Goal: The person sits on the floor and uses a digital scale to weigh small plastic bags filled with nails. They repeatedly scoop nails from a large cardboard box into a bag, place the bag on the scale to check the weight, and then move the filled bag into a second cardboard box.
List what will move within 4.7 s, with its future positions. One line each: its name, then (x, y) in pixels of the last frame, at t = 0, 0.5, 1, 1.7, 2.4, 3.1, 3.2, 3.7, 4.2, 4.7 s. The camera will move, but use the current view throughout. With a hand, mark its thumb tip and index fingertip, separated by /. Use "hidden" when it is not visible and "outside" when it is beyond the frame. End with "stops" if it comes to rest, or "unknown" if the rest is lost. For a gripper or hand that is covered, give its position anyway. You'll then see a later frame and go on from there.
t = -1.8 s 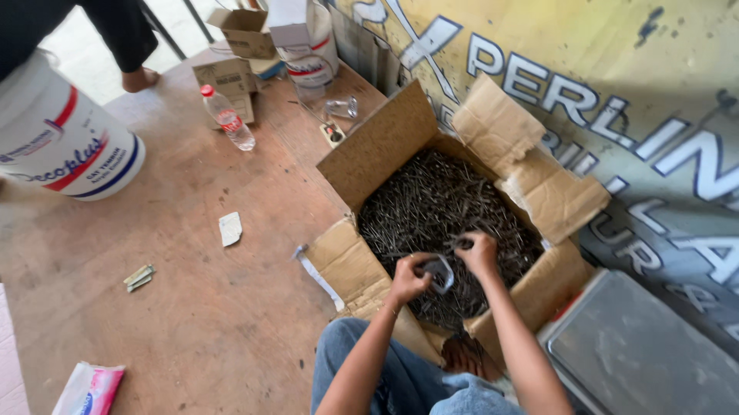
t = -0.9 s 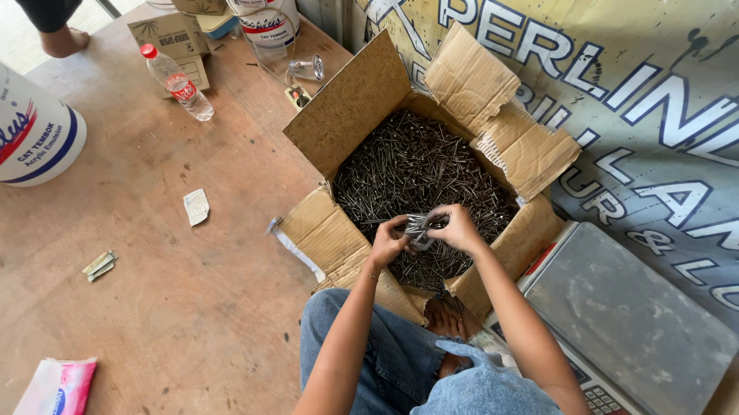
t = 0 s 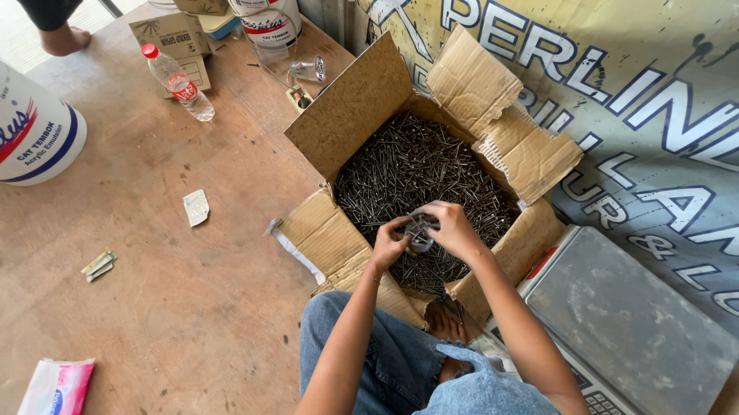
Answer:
handful of nails: hidden hidden hidden hidden hidden (441, 198) (441, 202) (454, 216) (457, 209) (426, 224)
right hand: (425, 228)/(418, 214) (432, 243)/(435, 241) (444, 214)/(444, 222) (431, 203)/(433, 169) (427, 196)/(437, 165) (439, 208)/(437, 189) (439, 213)/(436, 194) (451, 227)/(448, 212) (457, 218)/(454, 204) (431, 231)/(425, 221)

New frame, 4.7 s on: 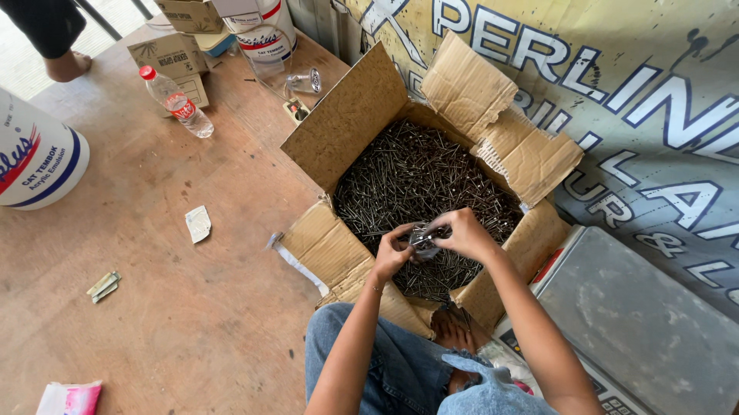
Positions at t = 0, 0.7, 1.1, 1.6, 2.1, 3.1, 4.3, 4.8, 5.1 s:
handful of nails: hidden hidden hidden hidden (446, 226) (427, 232) hidden hidden hidden
right hand: (434, 241)/(429, 231) (430, 237)/(424, 222) (448, 222)/(450, 209) (448, 234)/(443, 213) (442, 238)/(441, 228) (434, 245)/(427, 234) (374, 172)/(386, 143) (382, 182)/(379, 153) (388, 182)/(380, 155)

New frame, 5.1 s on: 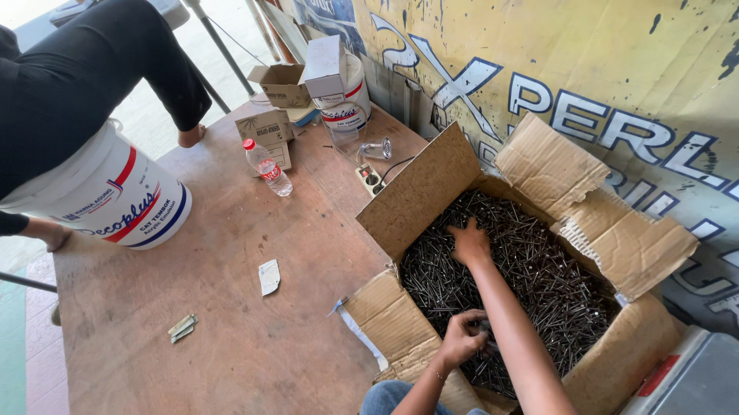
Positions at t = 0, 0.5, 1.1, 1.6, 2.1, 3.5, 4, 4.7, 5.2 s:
small clear plastic bag: (485, 334) (492, 333) (492, 328) (496, 329) (494, 332) (502, 331) (496, 333) stops
handful of nails: hidden (471, 255) (527, 296) (510, 307) (499, 321) hidden hidden hidden hidden
right hand: (455, 255)/(448, 226) (470, 261)/(466, 248) (526, 312)/(525, 300) (515, 321)/(511, 310) (504, 324)/(497, 317) (523, 326)/(522, 322) (526, 306)/(528, 309) (509, 306)/(501, 283) (517, 321)/(502, 288)

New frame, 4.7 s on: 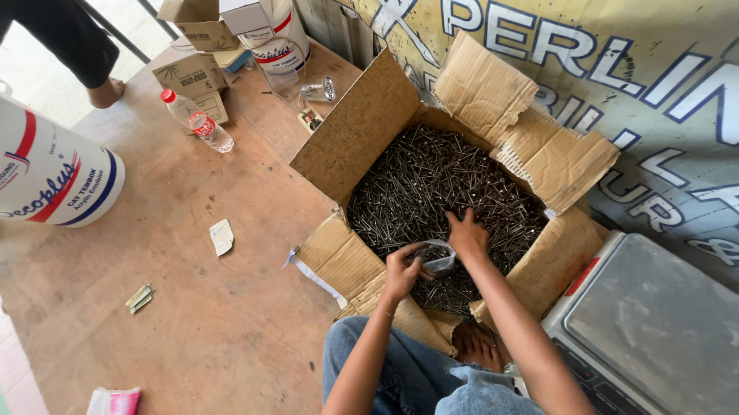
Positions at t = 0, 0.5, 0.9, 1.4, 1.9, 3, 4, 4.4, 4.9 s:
handful of nails: hidden hidden hidden hidden (455, 230) (474, 223) (440, 243) stops
right hand: (454, 236)/(446, 216) (462, 250)/(448, 221) (456, 252)/(444, 224) (461, 243)/(446, 231) (456, 245)/(451, 226) (465, 227)/(468, 215) (438, 254)/(433, 244) stops

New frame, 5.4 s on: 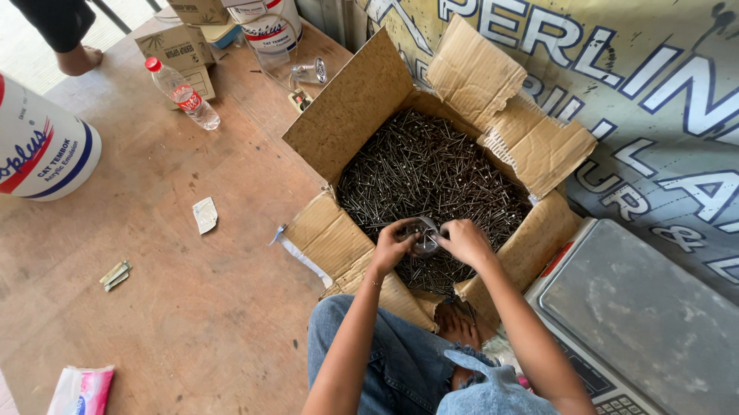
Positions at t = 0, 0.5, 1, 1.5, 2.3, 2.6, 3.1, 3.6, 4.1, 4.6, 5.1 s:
handful of nails: hidden hidden hidden hidden hidden hidden (448, 218) (447, 217) (448, 217) (453, 210) (422, 223)
left hand: (420, 233)/(418, 217) (412, 231)/(421, 217) (409, 237)/(419, 225) (411, 241)/(420, 225) (406, 241)/(414, 224) (405, 241)/(415, 224) (409, 243)/(417, 227) (412, 235)/(415, 225) stops
right hand: (436, 244)/(442, 244) (441, 232)/(442, 247) (451, 213)/(452, 217) (439, 239)/(434, 215) (441, 250)/(435, 240) (442, 245)/(440, 237) (444, 225)/(446, 217) (444, 226)/(445, 219) (444, 225)/(446, 220) (446, 214)/(450, 207) (425, 231)/(423, 222)

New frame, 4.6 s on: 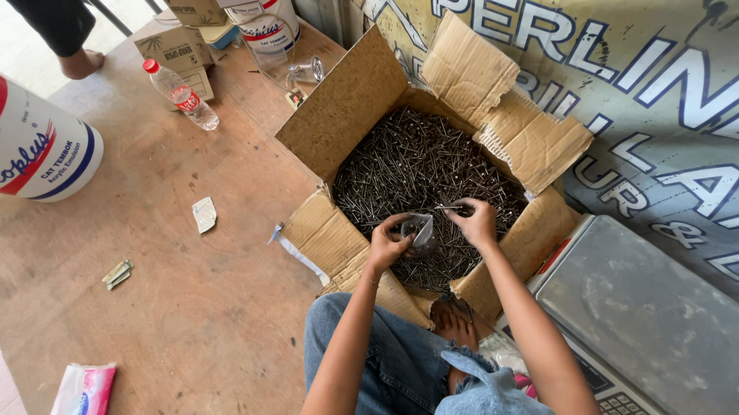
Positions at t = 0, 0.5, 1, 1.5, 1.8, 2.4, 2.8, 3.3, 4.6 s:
handful of nails: (454, 209) (423, 222) (420, 226) hidden hidden hidden hidden hidden hidden
right hand: (447, 213)/(451, 206) (425, 230)/(423, 221) (425, 227)/(418, 213) (434, 245)/(428, 234) (438, 251)/(431, 241) (444, 213)/(441, 195) (440, 206)/(432, 198) (448, 207)/(438, 203) (459, 210)/(465, 198)

